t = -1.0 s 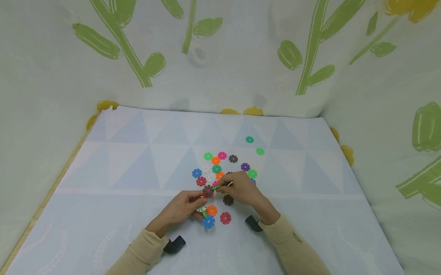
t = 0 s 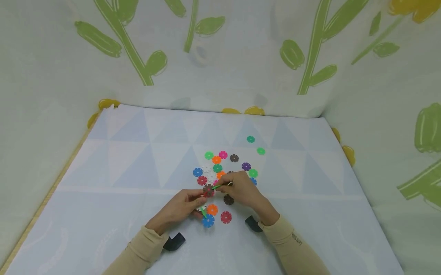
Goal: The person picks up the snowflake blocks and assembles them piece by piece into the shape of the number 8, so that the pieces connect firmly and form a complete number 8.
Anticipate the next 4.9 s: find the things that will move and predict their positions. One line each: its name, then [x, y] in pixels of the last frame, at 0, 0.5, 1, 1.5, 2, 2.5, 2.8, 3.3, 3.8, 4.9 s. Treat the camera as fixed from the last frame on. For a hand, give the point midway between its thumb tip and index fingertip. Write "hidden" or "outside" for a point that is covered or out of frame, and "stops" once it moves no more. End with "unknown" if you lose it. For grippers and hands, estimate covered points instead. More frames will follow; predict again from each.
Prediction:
right hand: [215, 192] [216, 192] [214, 191] [214, 189] [253, 165] [274, 163] [272, 161] [265, 154] [260, 152] [251, 155]

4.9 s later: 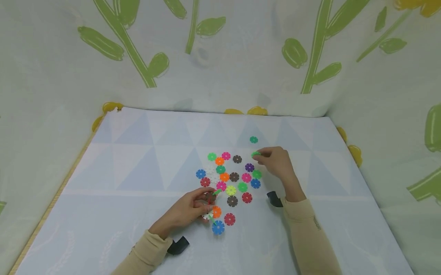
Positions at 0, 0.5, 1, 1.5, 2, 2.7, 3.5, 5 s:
light green snowflake block: [256, 154] [244, 167] [233, 181] [228, 188] [227, 189] [220, 190] [214, 195] [210, 189]
right hand: [254, 156] [242, 171] [231, 185] [227, 193] [226, 193] [219, 193] [211, 198] [262, 172]

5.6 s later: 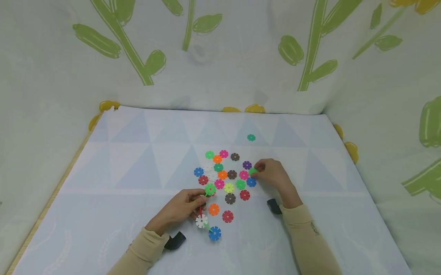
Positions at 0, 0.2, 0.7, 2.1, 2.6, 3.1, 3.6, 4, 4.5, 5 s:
light green snowflake block: [254, 171] [253, 171] [247, 169] [220, 185] [217, 186] [217, 187] [215, 189] [210, 188] stops
right hand: [252, 172] [253, 173] [247, 170] [219, 191] [216, 191] [214, 192] [212, 194] [238, 171] [264, 165] [251, 166]

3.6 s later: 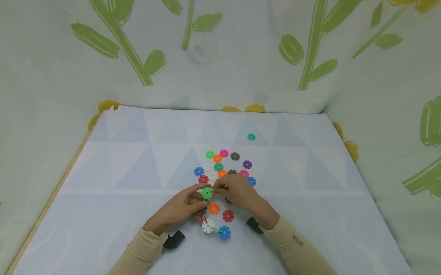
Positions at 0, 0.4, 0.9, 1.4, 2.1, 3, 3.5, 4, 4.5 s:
purple snowflake block: [247, 164] [247, 164] [247, 164] [247, 164] [246, 163] [231, 168] [220, 180] [217, 184] [217, 185]
right hand: [212, 194] [238, 171] [264, 165] [251, 165] [245, 167] [230, 170] [218, 183] [216, 188] [215, 189]

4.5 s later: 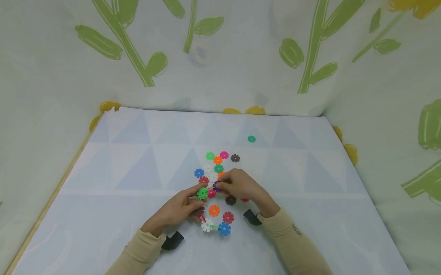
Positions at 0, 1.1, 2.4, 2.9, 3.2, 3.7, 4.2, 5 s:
multicolored snowflake block chain: [203, 219] [195, 228] [196, 228] stops
light green snowflake block: [203, 194] [192, 203] [192, 212] stops
light green snowflake block: [210, 189] [198, 197] hidden hidden hidden hidden hidden hidden
purple snowflake block: [217, 186] [204, 192] stops
brown snowflake block: [235, 158] [235, 158] [235, 158] [235, 158] [234, 157] [233, 158] [235, 162] [216, 187]
left hand: [204, 195] [201, 201] [199, 202] [199, 202] [200, 202] [200, 202] [200, 203] [200, 197]
right hand: [215, 190] [202, 195] [249, 163] [242, 161] [235, 159] [233, 162] [233, 164] [215, 191]

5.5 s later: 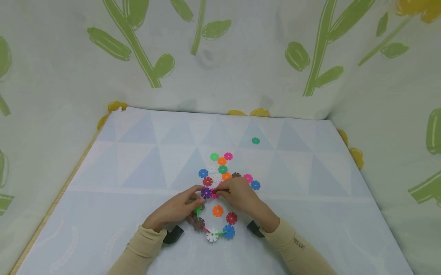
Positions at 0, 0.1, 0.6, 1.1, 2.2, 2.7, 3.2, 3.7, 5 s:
blue snowflake block: [256, 185] [256, 185] [256, 185] [256, 185] [256, 185] [256, 185] [256, 185] [256, 184] [224, 190]
right hand: [214, 195] [214, 195] [214, 197] [211, 198] [264, 174] [269, 183] [258, 186] [256, 188] [223, 196]

